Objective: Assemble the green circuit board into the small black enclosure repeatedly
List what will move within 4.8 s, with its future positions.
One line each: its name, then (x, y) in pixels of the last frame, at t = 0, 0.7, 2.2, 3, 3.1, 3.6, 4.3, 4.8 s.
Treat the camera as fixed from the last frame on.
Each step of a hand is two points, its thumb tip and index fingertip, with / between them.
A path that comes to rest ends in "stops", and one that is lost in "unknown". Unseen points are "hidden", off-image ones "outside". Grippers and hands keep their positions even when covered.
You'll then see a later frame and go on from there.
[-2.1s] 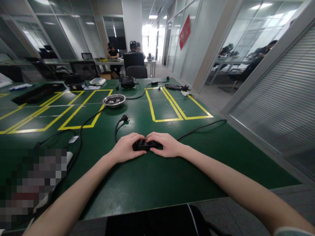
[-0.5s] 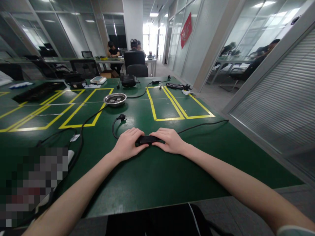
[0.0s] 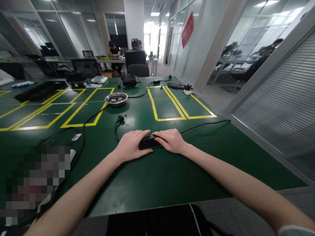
green circuit board with black power cord: (149, 142) (152, 143) (196, 114) (197, 115) (197, 114) (195, 114) (151, 142) (155, 140)
black enclosure base: (149, 145) (152, 145) (195, 114) (195, 116) (195, 115) (191, 116) (150, 149) (150, 152)
black enclosure lid: (149, 140) (152, 140) (197, 112) (200, 111) (201, 111) (197, 112) (145, 132) (143, 130)
left hand: (152, 150)/(150, 132) (150, 148)/(151, 137) (149, 147)/(151, 141) (149, 147)/(151, 141) (149, 148)/(151, 141) (149, 148)/(152, 142) (149, 148)/(151, 140) (146, 149)/(147, 133)
right hand: (154, 140)/(150, 136) (153, 148)/(150, 139) (194, 116)/(197, 113) (197, 112)/(205, 106) (194, 113)/(205, 104) (195, 115)/(197, 112) (153, 146)/(146, 137) (168, 131)/(171, 130)

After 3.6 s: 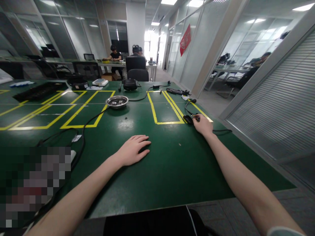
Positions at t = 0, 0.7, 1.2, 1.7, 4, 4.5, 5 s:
green circuit board with black power cord: (192, 119) (150, 145) (155, 143) (148, 142) (144, 150) (143, 152) (149, 152)
black enclosure base: (188, 121) (150, 151) (150, 155) (152, 152) stops
black enclosure lid: (195, 117) (145, 134) (143, 132) (148, 134) stops
left hand: (148, 151)/(151, 145) (149, 150)/(150, 142) (145, 151)/(146, 135) (147, 149)/(151, 138) (129, 137)/(116, 141) (129, 129)/(119, 139) (134, 153)/(132, 155)
right hand: (193, 119)/(194, 117) (152, 149)/(145, 140) (167, 134)/(170, 134) (163, 142)/(166, 141) (193, 131)/(203, 139) (155, 163)/(154, 169) (156, 152)/(159, 161)

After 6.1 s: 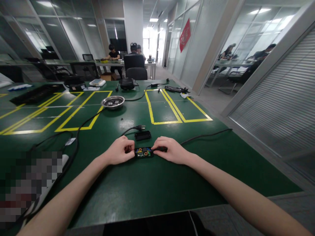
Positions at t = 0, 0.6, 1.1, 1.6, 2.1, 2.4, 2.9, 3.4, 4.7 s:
black enclosure lid: (143, 136) (142, 136) (142, 140) (144, 146) (144, 151) (142, 153) (147, 154) hidden (143, 157)
left hand: (133, 153)/(129, 155) (135, 151)/(136, 145) (136, 144)/(139, 135) (136, 146)/(142, 138) (141, 160)/(143, 150) (142, 161)/(144, 152) (151, 161)/(154, 145) (152, 161)/(156, 145) (144, 158)/(148, 144)
right hand: (154, 153)/(152, 153) (154, 152)/(151, 150) (152, 147)/(149, 144) (153, 144)/(147, 143) (151, 156)/(146, 151) (150, 159)/(146, 156) (149, 157)/(147, 159) (138, 164)/(130, 147) (133, 163)/(124, 148)

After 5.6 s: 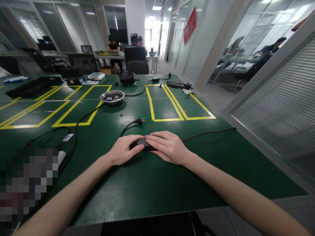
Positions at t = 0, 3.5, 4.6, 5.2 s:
green circuit board with black power cord: (145, 145) hidden (153, 152) (151, 148)
black enclosure base: (146, 149) hidden (152, 158) (153, 157)
black enclosure lid: (143, 142) hidden (151, 138) (151, 137)
left hand: (145, 145)/(144, 144) (148, 152)/(152, 144) (150, 157)/(151, 141) (149, 162)/(151, 138)

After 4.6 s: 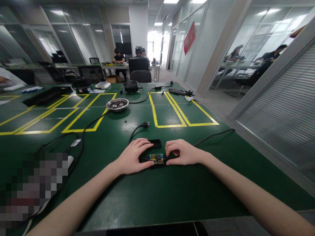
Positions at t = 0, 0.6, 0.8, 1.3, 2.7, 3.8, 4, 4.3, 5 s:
green circuit board with black power cord: (157, 159) (155, 154) (154, 153) (153, 151) (151, 148) (151, 151) stops
black enclosure base: (156, 165) (157, 164) (157, 163) (156, 162) (154, 158) (152, 160) (152, 160) (152, 160) (152, 157)
black enclosure lid: (154, 144) (154, 143) (154, 143) (152, 142) (150, 138) stops
left hand: (153, 163)/(155, 147) (152, 169)/(154, 144) (152, 169)/(154, 145) (148, 156)/(151, 148) (144, 154)/(149, 143) (145, 147)/(132, 150) (145, 152)/(131, 153) (144, 154)/(131, 156) (142, 153)/(138, 156)
right hand: (165, 164)/(168, 159) (161, 150)/(163, 153) (160, 149)/(163, 152) (159, 149)/(162, 151) (157, 147)/(160, 148) (161, 147)/(173, 152) (162, 150)/(175, 152) (162, 152)/(175, 152) (160, 148)/(171, 153)

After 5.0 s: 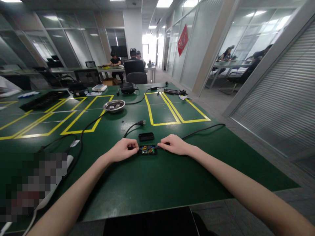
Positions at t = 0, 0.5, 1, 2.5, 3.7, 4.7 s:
black enclosure lid: (146, 136) (146, 136) (146, 136) (147, 144) (149, 143) (147, 144)
left hand: (139, 150)/(136, 154) (140, 152)/(135, 155) (138, 149)/(138, 149) (144, 153)/(145, 141) (144, 147)/(147, 142) (147, 151)/(142, 146)
right hand: (157, 145)/(167, 150) (157, 148)/(158, 151) (157, 148)/(158, 150) (155, 150)/(157, 148) (155, 148)/(150, 143) (156, 151)/(151, 148)

